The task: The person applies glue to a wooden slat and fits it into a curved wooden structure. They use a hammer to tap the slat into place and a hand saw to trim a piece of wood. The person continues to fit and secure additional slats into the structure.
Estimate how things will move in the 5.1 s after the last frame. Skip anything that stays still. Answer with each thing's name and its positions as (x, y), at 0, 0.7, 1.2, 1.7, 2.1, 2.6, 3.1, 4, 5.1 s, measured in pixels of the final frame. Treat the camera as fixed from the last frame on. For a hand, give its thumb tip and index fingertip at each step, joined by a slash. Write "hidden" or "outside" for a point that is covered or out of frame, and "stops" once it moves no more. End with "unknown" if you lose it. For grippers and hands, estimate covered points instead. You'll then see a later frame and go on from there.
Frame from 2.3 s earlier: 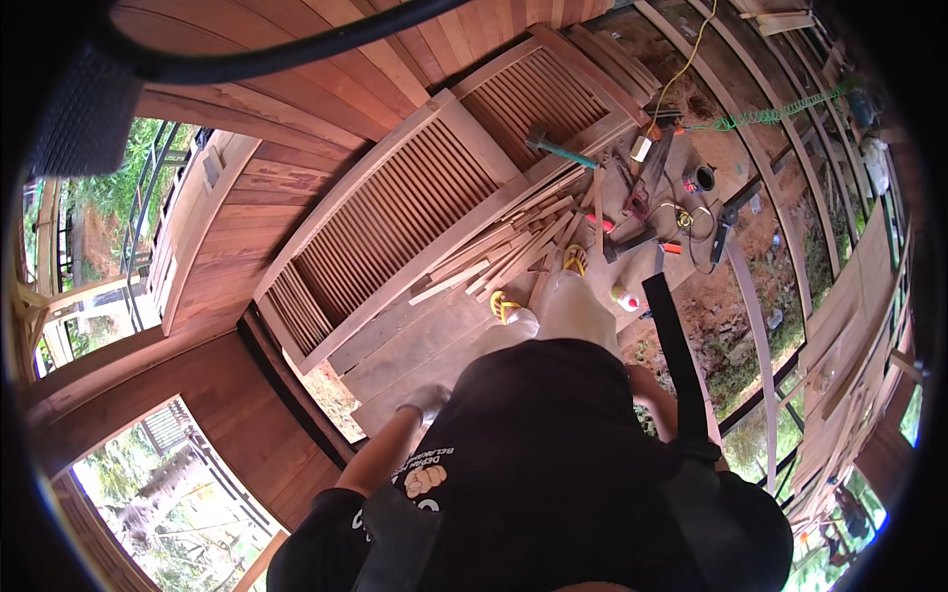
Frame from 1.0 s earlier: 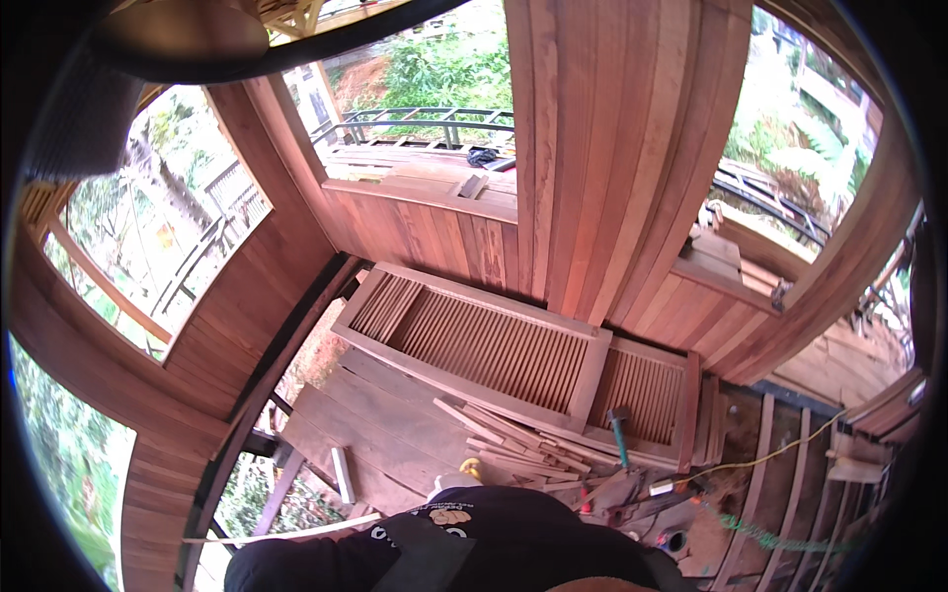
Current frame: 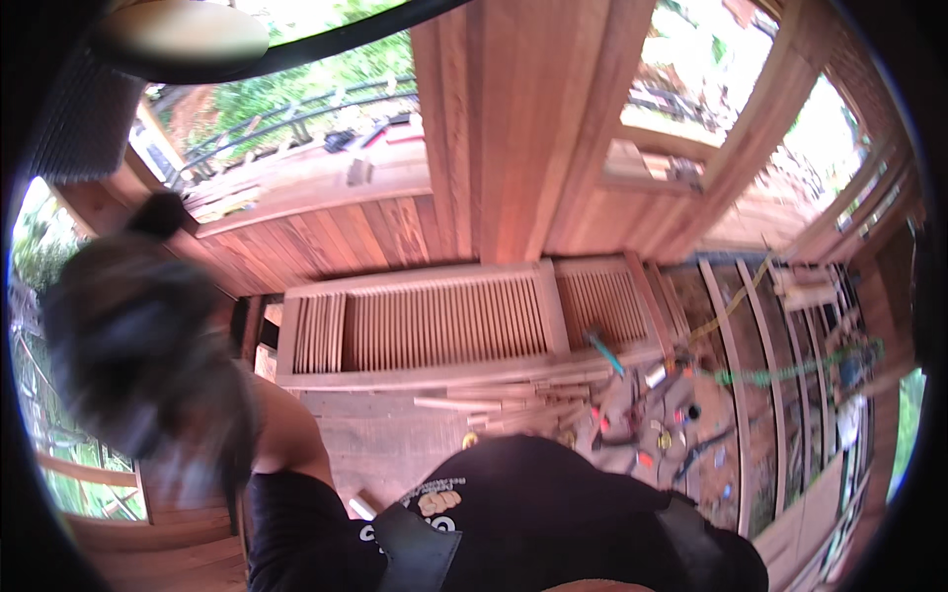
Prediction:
wide grooved wooden rail: (554, 308) (554, 308) (554, 308) (554, 308) (554, 308) (554, 308) (553, 310) (576, 320) (538, 356)
left hand: (217, 324)/(207, 246) (472, 366)/(505, 308) (488, 393)/(487, 382) (435, 415)/(431, 423) (551, 410)/(544, 410) (558, 376)/(547, 352) (557, 375)/(551, 355) (557, 373)/(556, 352) (537, 330)/(552, 339)
right hand: (598, 468)/(601, 470) (595, 496)/(591, 503) (586, 489)/(582, 495) (586, 517)/(588, 518) (598, 438)/(597, 439) (574, 362)/(580, 355) (548, 345)/(565, 330) (584, 343)/(588, 339) (585, 396)/(584, 389)

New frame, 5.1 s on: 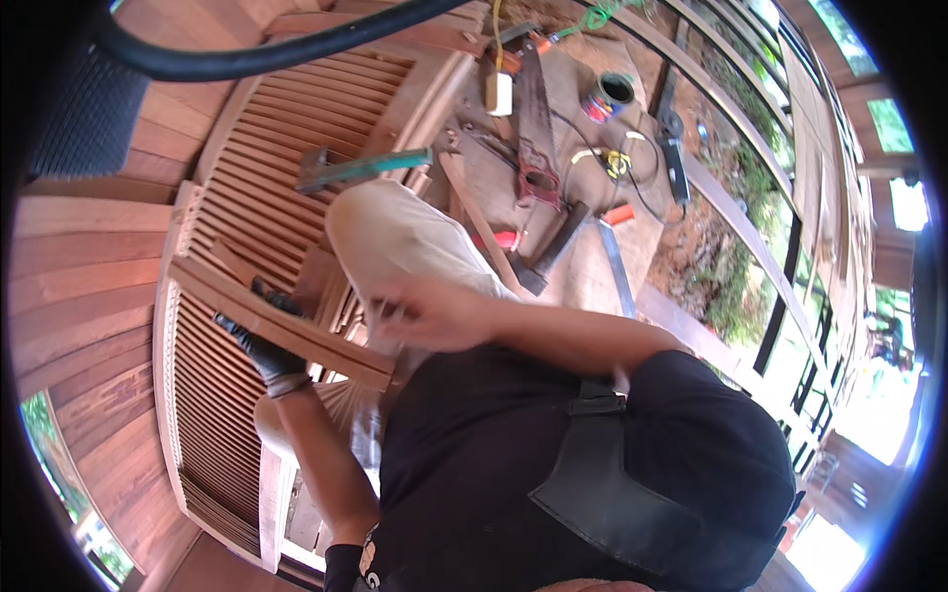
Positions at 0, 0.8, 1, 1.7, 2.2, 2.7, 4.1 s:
wide grooved wooden rail: (281, 323) (306, 309) (306, 310) (315, 306) (321, 294) (311, 310) (317, 299)
green and white glue bottle: (504, 241) (566, 221) (481, 64) (189, 161) (192, 166) (193, 165) (216, 169)
left hand: (221, 317)/(262, 280) (262, 287)/(296, 271) (265, 283)/(295, 263) (276, 269)/(305, 249) (281, 262)/(306, 241) (269, 267)/(293, 242) (278, 263)/(300, 241)
right hand: (396, 314)/(387, 291) (567, 237)/(565, 224) (472, 84)/(465, 52) (192, 177)/(183, 145) (197, 181)/(187, 145) (195, 178)/(186, 134) (218, 184)/(206, 143)

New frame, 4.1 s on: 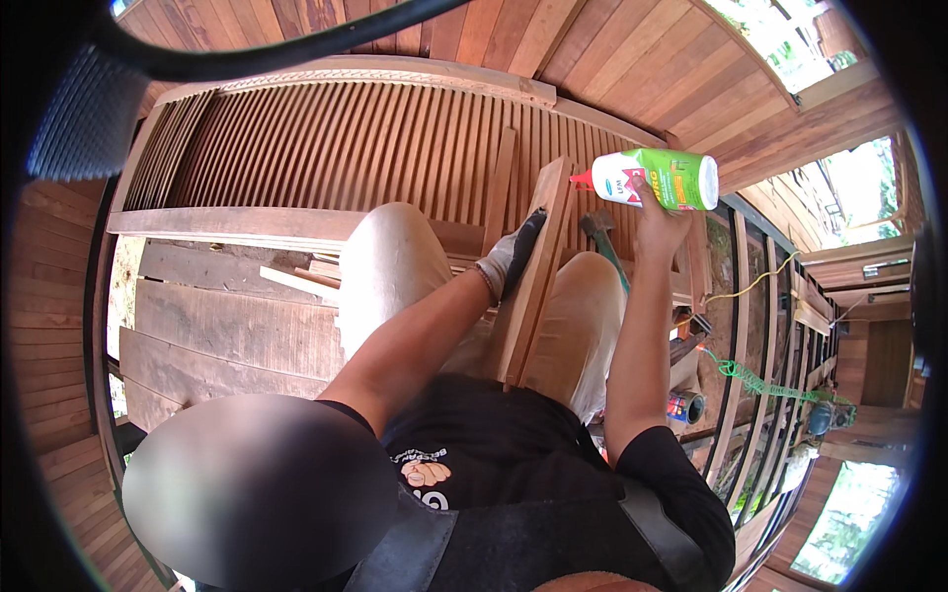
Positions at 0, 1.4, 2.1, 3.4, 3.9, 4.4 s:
wide grooved wooden rail: (535, 269) (534, 265) (532, 245) (508, 218) (491, 211) (506, 225)
green and white glue bottle: (653, 179) (643, 164) (633, 181) (654, 237) (671, 239) (632, 233)
left hand: (534, 215)/(554, 232) (538, 202)/(561, 223) (520, 180)/(549, 197) (478, 160)/(507, 168) (438, 155)/(475, 160) (473, 165)/(505, 189)
right hand: (637, 178)/(661, 162) (641, 155)/(644, 144) (640, 181)/(628, 160) (653, 258)/(639, 221) (662, 238)/(659, 218) (631, 239)/(641, 235)

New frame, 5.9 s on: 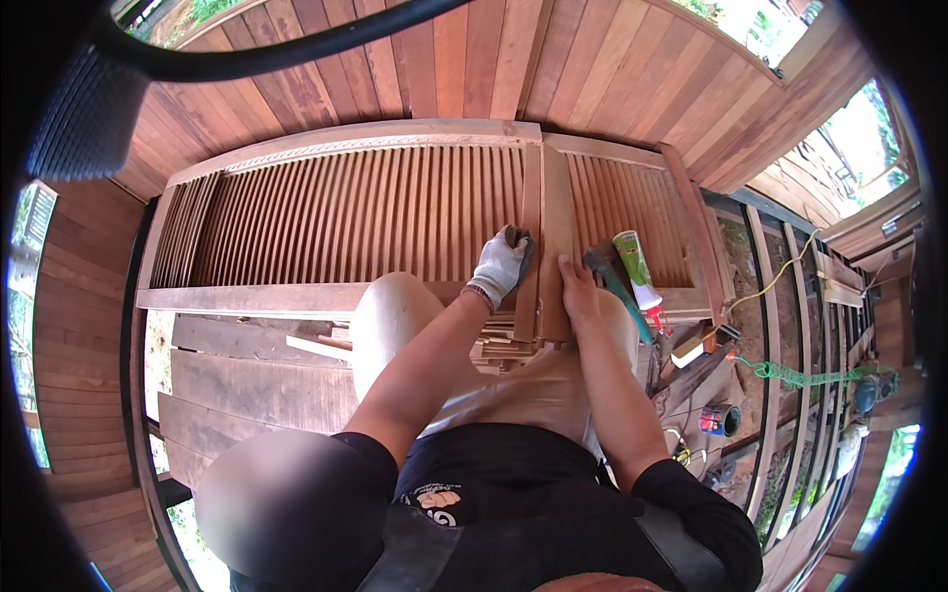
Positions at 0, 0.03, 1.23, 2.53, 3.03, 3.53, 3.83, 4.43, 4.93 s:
wide grooved wooden rail: (557, 241) (552, 239) (551, 244) (554, 245) (544, 242) (556, 241) (563, 246) (554, 241) (544, 220)
narrow wooden slat: (530, 240) (525, 238) (525, 240) (526, 241) (518, 239) (529, 235) (537, 239) (526, 235) (517, 218)
left hand: (527, 237)/(522, 233) (524, 237)/(520, 233) (525, 235)/(512, 234) (524, 240)/(509, 232) (517, 241)/(505, 234) (520, 236)/(518, 240) (525, 242)/(518, 246) (526, 248)/(520, 249) (521, 241)/(507, 246)
right hand: (566, 256)/(564, 263) (563, 254)/(561, 262) (553, 256)/(555, 266) (552, 259)/(556, 267) (549, 259)/(552, 264) (555, 255)/(559, 263) (557, 253)/(559, 263) (554, 250)/(560, 255) (545, 233)/(557, 236)

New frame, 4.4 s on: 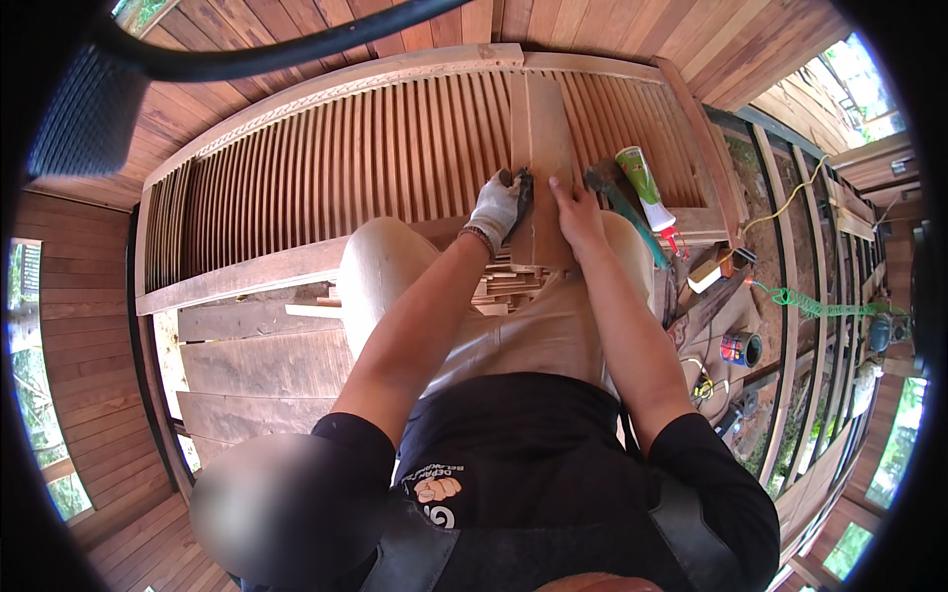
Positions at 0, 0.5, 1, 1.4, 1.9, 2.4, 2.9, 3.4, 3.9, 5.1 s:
wide grooved wooden rail: (552, 169) (540, 147) (531, 136) (535, 135) (540, 130) (526, 137) stops
narrow wooden slat: (521, 166) (510, 150) (504, 142) (511, 141) (517, 134) (502, 141) stops
left hand: (523, 179)/(518, 181) (517, 173)/(503, 180) (520, 189)/(500, 187) (525, 190)/(504, 183) (524, 191)/(507, 186) (514, 194)/(497, 186) (511, 258)/(493, 212) stops
right hand: (553, 179)/(561, 184) (542, 161)/(556, 164) (536, 153)/(543, 155) (538, 150)/(547, 152) (536, 152)/(541, 160) (532, 148)/(542, 148) (529, 139)/(540, 143) (527, 142)/(536, 142) (526, 143)/(538, 143) (524, 145)/(547, 150)

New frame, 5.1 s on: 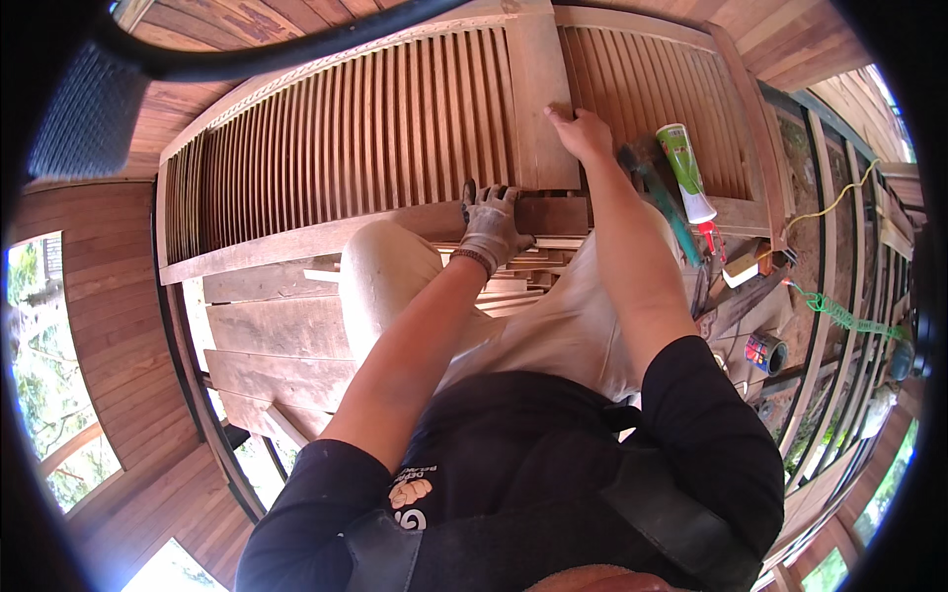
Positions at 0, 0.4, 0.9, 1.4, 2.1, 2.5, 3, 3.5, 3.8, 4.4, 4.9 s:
narrow wooden slat: (523, 104) (523, 104) (523, 104) (523, 104) (518, 98) (504, 90) (538, 111) (552, 110) stops
left hand: (530, 241)/(513, 190) (530, 241)/(512, 189) (532, 241)/(516, 189) (505, 170)/(492, 161) (495, 147)/(490, 147) (504, 95)/(499, 106) (520, 97)/(517, 95) (531, 94)/(528, 93) (531, 94)/(530, 94) (536, 91)/(528, 91) (540, 100)/(535, 102)
right hand: (548, 111)/(576, 115) (526, 135)/(577, 119) (529, 138)/(579, 114) (536, 119)/(566, 98) (527, 108)/(534, 103) (504, 130)/(512, 124) (560, 100)/(577, 79) stops

